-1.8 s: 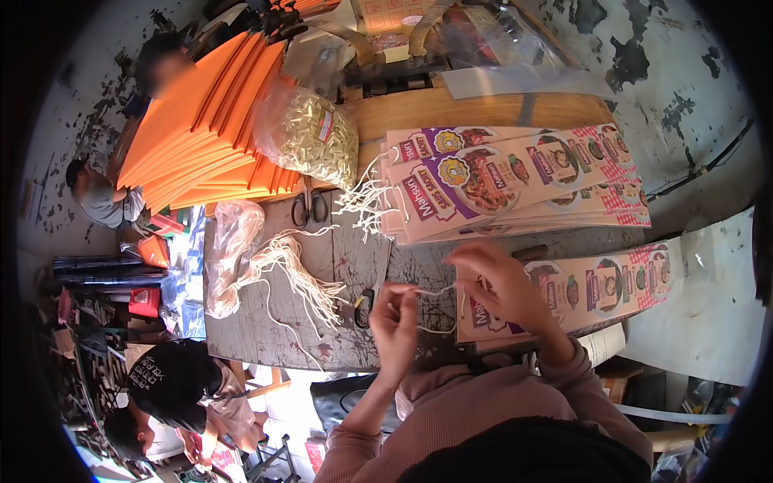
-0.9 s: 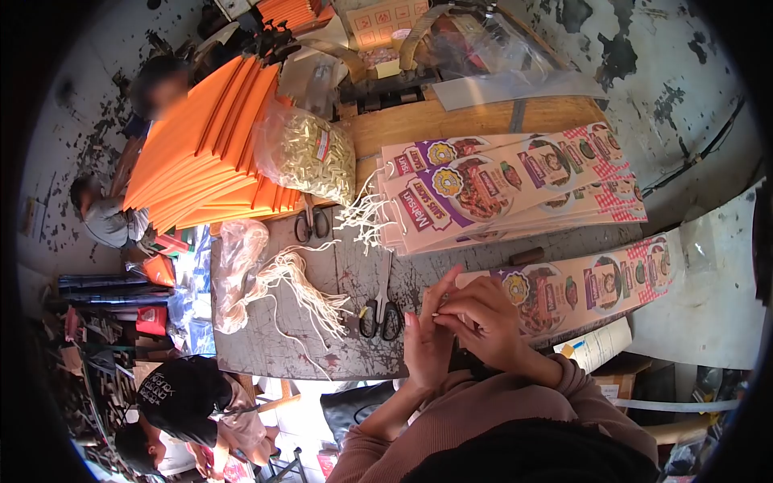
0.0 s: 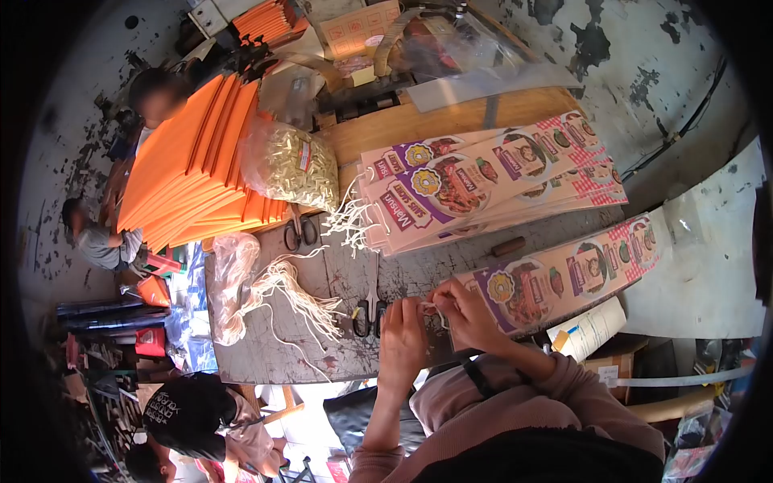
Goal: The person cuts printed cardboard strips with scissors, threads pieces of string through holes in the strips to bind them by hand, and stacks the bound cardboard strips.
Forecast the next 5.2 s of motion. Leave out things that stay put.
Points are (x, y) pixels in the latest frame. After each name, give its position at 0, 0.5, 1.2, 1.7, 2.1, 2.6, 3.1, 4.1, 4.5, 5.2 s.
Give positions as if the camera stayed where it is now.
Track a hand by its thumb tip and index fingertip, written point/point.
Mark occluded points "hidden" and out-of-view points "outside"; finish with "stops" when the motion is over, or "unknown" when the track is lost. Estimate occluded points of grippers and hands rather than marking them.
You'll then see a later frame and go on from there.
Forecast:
printed pink cardboard strip: (553, 281) (553, 281) (553, 281) (553, 281) (553, 281) (552, 268) (521, 215) (487, 179) stops
piece of white string: (431, 309) (448, 305) (449, 294) (432, 290) (428, 295) (414, 273) (330, 236) hidden hidden hidden
piece of white string: hidden hidden hidden hidden hidden hidden hidden (403, 299) (400, 303) (417, 285)
bundle of white strings: (285, 283) (285, 283) (285, 283) (285, 283) (285, 283) (285, 283) (285, 283) (322, 283) (346, 290) (338, 290)
left hand: (417, 313)/(419, 306) (434, 304)/(440, 294) (438, 292)/(429, 282) (429, 296)/(423, 290) (434, 298)/(430, 286) (396, 275)/(386, 269) (281, 230)/(276, 234) (395, 304)/(394, 297) (345, 292)/(341, 281) (298, 306)/(294, 292)
right hand: (436, 300)/(436, 300) (445, 295)/(442, 294) (451, 292)/(447, 289) (440, 294)/(432, 292) (437, 295)/(428, 275) (479, 259)/(484, 229) (560, 155)/(569, 164) (415, 312)/(412, 295) (412, 317)/(412, 306) (439, 282)/(442, 280)

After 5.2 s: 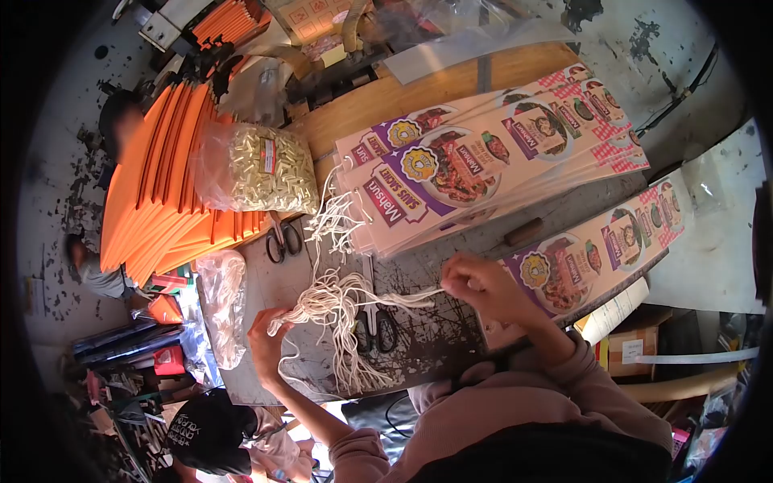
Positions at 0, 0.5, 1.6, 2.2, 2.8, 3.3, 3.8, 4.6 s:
printed pink cardboard strip: (585, 260) (585, 260) (586, 265) (571, 271) (569, 272) (565, 271) (562, 288) (562, 287)
piece of white string: (417, 295) (593, 200) (536, 294) (480, 335) (471, 337) (474, 334) (541, 315) (475, 366)
bundle of white strings: (329, 305) (297, 303) stops
left hand: (291, 325)/(284, 310) (238, 314)/(226, 301) (489, 345)/(481, 338) (462, 348)/(462, 339) (455, 342)/(464, 335) (435, 350)/(435, 345) (427, 318)/(434, 321) (435, 328)/(440, 332)
right hand: (444, 290)/(447, 285) (709, 241)/(706, 249) (531, 299)/(530, 294) (488, 337)/(491, 331) (479, 341)/(482, 336) (490, 345)/(499, 330) (653, 219)/(640, 243) (453, 335)/(460, 327)

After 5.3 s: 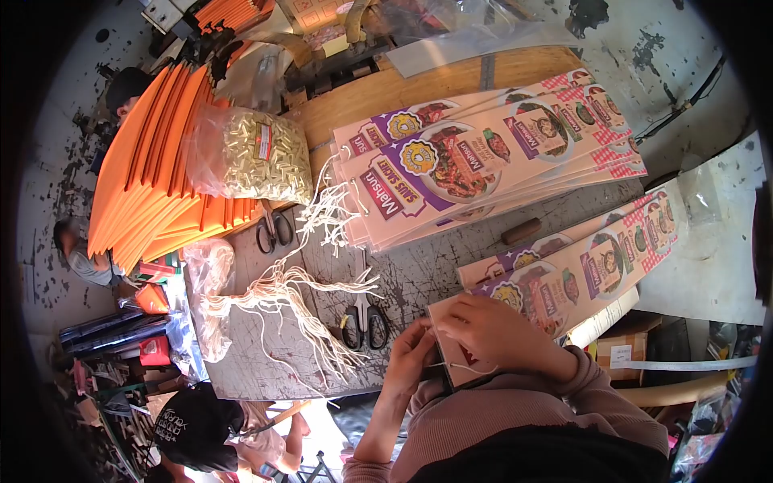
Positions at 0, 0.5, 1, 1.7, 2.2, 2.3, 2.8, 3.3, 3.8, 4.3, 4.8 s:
piece of white string: (469, 368) (469, 369) (471, 376) (471, 378) (467, 384) (468, 384) (405, 319) (411, 336) (422, 337) (424, 336) (418, 309)
left hand: (432, 329)/(439, 324) (432, 328)/(439, 325) (434, 330)/(441, 327) (436, 333)/(441, 327) (439, 344)/(443, 339) (443, 343)/(446, 337) (393, 327)/(394, 324) (400, 336)/(407, 330) (374, 348)/(420, 300) (393, 361)/(422, 300) (395, 330)/(416, 327)
right hand: (463, 349)/(448, 328) (465, 346)/(444, 322) (447, 346)/(442, 333) (454, 349)/(445, 330) (454, 354)/(450, 335) (456, 355)/(450, 335) (440, 338)/(447, 310) (426, 346)/(415, 329) (418, 348)/(421, 334) (423, 337)/(424, 326) (412, 369)/(408, 366)

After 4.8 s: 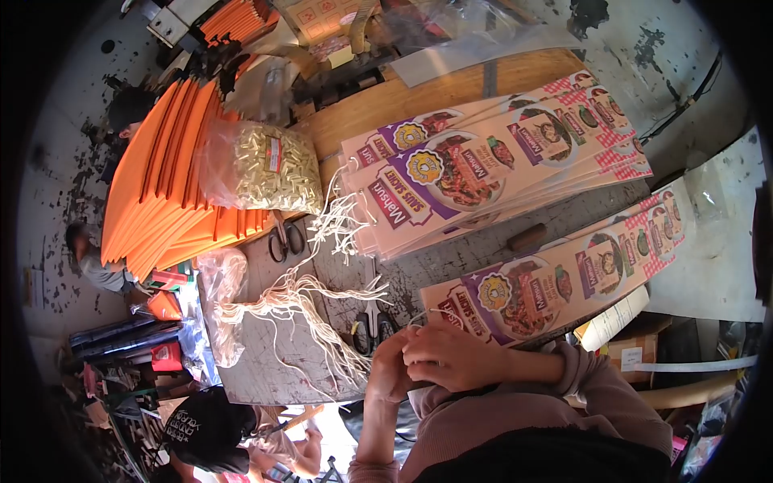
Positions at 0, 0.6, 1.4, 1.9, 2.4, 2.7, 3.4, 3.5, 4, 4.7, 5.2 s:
printed pink cardboard strip: (559, 285) (559, 285) (559, 285) (563, 286) (552, 271) (492, 162) stops
piece of white string: (425, 315) (434, 345) (410, 332) (394, 347) (379, 325) (307, 235) hidden hidden hidden hidden hidden
piece of white string: hidden hidden hidden hidden hidden hidden hidden (407, 304) (409, 317) (402, 320) (536, 291)
bundle of white strings: (294, 301) (294, 301) (294, 301) (294, 301) (294, 301) (294, 301) (294, 301) (294, 301) (317, 301) stops
left hand: (403, 335)/(424, 332) (409, 341)/(415, 333) (387, 334)/(385, 331) (382, 356)/(365, 355) (333, 357)/(318, 357) (287, 293)/(270, 284) (381, 302)/(381, 294) (401, 309)/(398, 303) (403, 324)/(398, 317) (332, 292)/(325, 269) (326, 292)/(319, 270)
right hand: (419, 373)/(415, 370) (421, 333)/(422, 327) (422, 338)/(410, 324) (433, 331)/(423, 305) (558, 215)/(566, 216) (478, 116)/(479, 95) (446, 314)/(444, 295) (434, 320)/(433, 296) (418, 330)/(424, 319) (428, 337)/(431, 329) (687, 267)/(679, 271)

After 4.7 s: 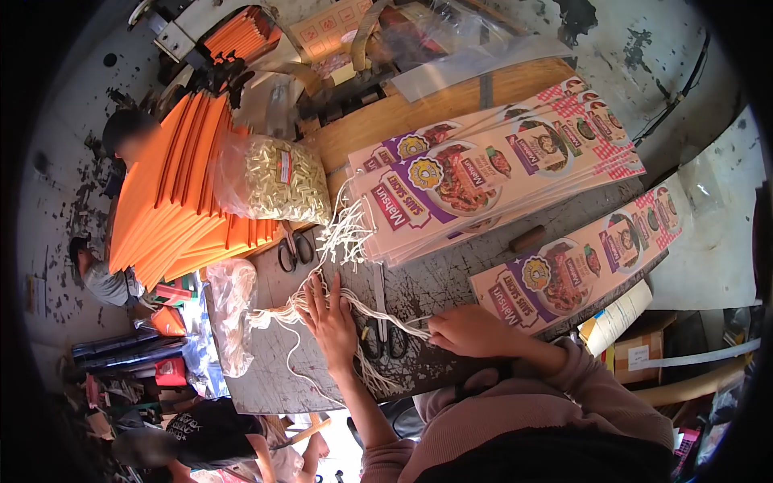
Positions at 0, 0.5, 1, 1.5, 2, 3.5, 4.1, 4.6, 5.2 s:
piece of white string: (411, 322) (538, 286) (561, 263) (513, 326) (493, 333) (493, 337) (543, 227) (534, 275) (485, 328)
awl with brown wooden handle: (527, 239) (527, 239) (527, 239) (527, 239) (527, 239) (527, 239) (523, 233) (512, 317) (491, 357)
left hand: (342, 299)/(335, 277) (336, 299)/(329, 278) (476, 340)/(474, 331) (498, 344)/(490, 333) (486, 345)/(487, 336) (488, 339)/(485, 339) (483, 337)/(481, 332) (482, 337)/(481, 328) (479, 339)/(478, 326)
right hand: (437, 338)/(439, 331) (680, 250)/(673, 255) (535, 305)/(532, 298) (514, 333)/(515, 322) (502, 337)/(506, 331) (502, 344)/(505, 335) (537, 239)/(534, 221) (507, 335)/(518, 298) (483, 366)/(488, 351)

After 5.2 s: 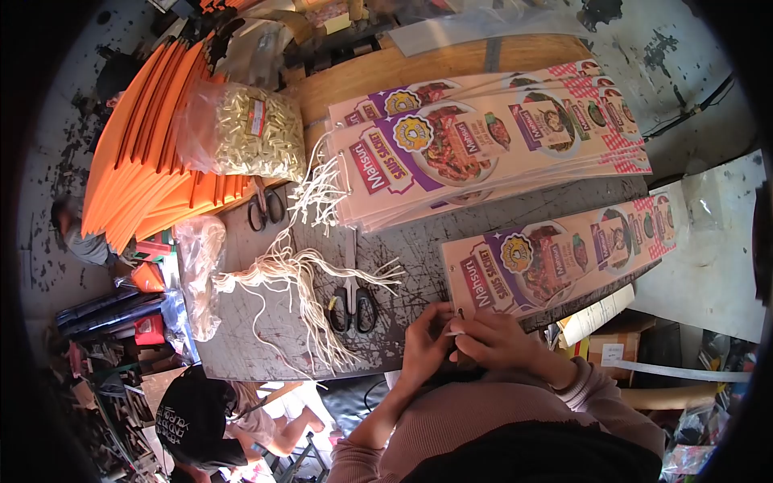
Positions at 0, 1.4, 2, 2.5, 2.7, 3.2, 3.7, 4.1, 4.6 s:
piece of white string: (461, 314) (468, 251) (446, 256) (485, 218) (495, 232) (470, 323) (469, 323) (465, 323) (444, 321)
awl with brown wooden handle: (465, 347) (482, 281) (472, 289) (518, 215) (487, 211) stops
left hand: (454, 322)/(455, 308) (459, 334)/(445, 287) (460, 339)/(442, 287) (450, 323)/(455, 312) (445, 324)/(458, 321) (452, 327)/(460, 320) (453, 328)/(461, 321) (452, 328)/(462, 320) (427, 319)/(434, 317)
right hand: (455, 355)/(462, 340) (469, 288)/(478, 267) (452, 298)/(457, 280) (507, 238)/(501, 229) (498, 260)/(496, 248) (486, 327)/(488, 321) (484, 329)/(488, 328) (481, 335)/(484, 328) (463, 344)/(471, 313)

